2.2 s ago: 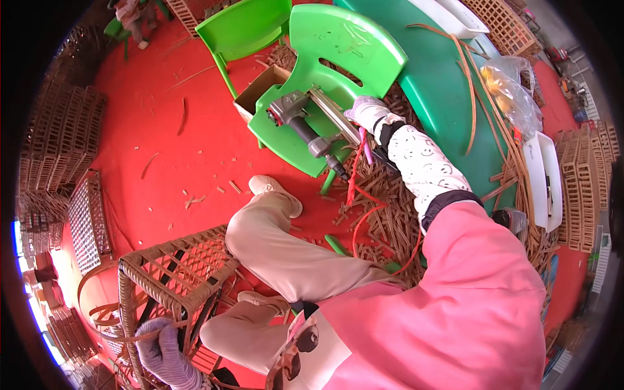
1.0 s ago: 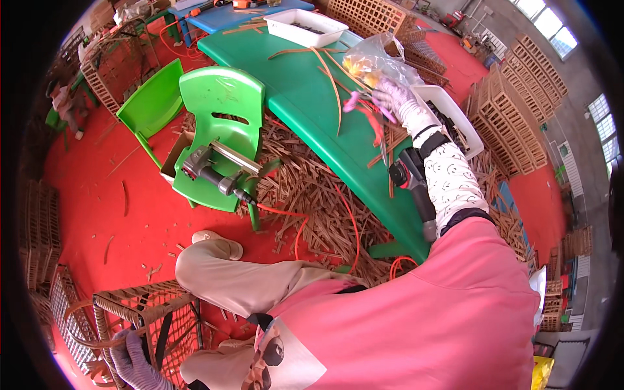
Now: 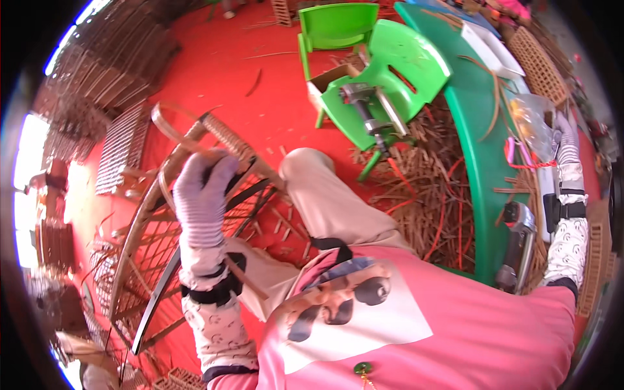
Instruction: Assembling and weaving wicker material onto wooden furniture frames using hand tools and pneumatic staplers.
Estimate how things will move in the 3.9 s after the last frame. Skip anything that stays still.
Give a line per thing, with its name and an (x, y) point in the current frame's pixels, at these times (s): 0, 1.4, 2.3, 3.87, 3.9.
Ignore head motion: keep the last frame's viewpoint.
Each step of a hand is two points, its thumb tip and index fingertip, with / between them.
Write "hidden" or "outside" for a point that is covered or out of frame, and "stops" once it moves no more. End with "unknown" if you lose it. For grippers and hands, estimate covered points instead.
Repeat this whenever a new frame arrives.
wicker-covered furniture frame: (180, 224) (163, 251) (163, 245) (192, 226) (192, 225)
looped brown wicker strip: (185, 143) (195, 137) (200, 134) (212, 131) (212, 133)
left hand: (225, 163)/(224, 159) (240, 164)/(237, 157) (247, 166)/(244, 160) (253, 159)/(253, 158) (253, 160)/(253, 160)
right hand: (552, 118)/(549, 108) (280, 143)/(284, 132) unknown

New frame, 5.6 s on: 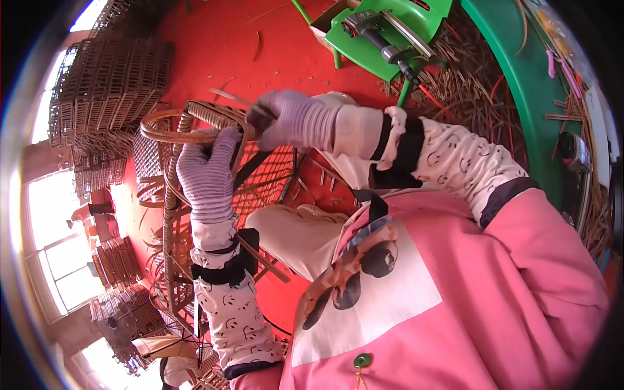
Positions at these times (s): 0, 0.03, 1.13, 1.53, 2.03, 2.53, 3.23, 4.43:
metal hand tool with red cord: (244, 103) (237, 107) (258, 101) (268, 142) (262, 145) (256, 132) outside outside
grey pneumatic stapler: (378, 37) (378, 37) (378, 37) (378, 37) (378, 37) (378, 37) (378, 37) (313, 73)
wicker-covered furniture frame: (224, 195) (223, 196) (227, 198) (226, 201) (227, 199) (224, 191) (242, 150) (200, 174)
looped brown wicker strip: (180, 136) (179, 137) (182, 142) (182, 139) (184, 137) (190, 122) (173, 142) (169, 108)
left hand: (228, 131)/(225, 130) (229, 131)/(226, 130) (230, 144)/(224, 141) (231, 138)/(226, 138) (234, 143)/(227, 142) (238, 128)/(231, 121) (216, 144)/(214, 134) (214, 118)/(209, 117)
right hand: (254, 145)/(254, 128) (257, 152)/(254, 131) (249, 145)/(244, 126) (319, 159)/(288, 137) (312, 159)/(277, 146) (311, 143)/(276, 132) unknown

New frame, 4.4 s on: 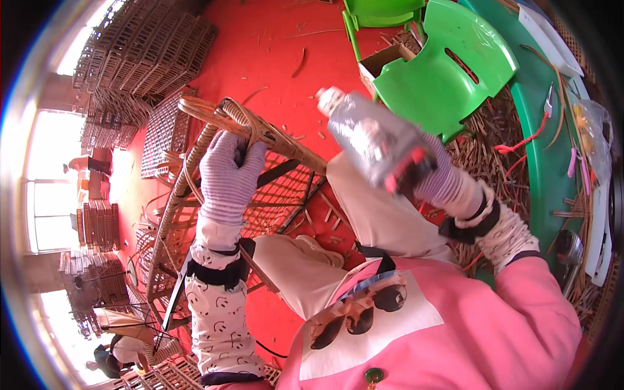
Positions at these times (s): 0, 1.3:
grey pneumatic stapler: (385, 148) (326, 199)
right hand: (383, 176)/(376, 157) (343, 210)/(323, 171)

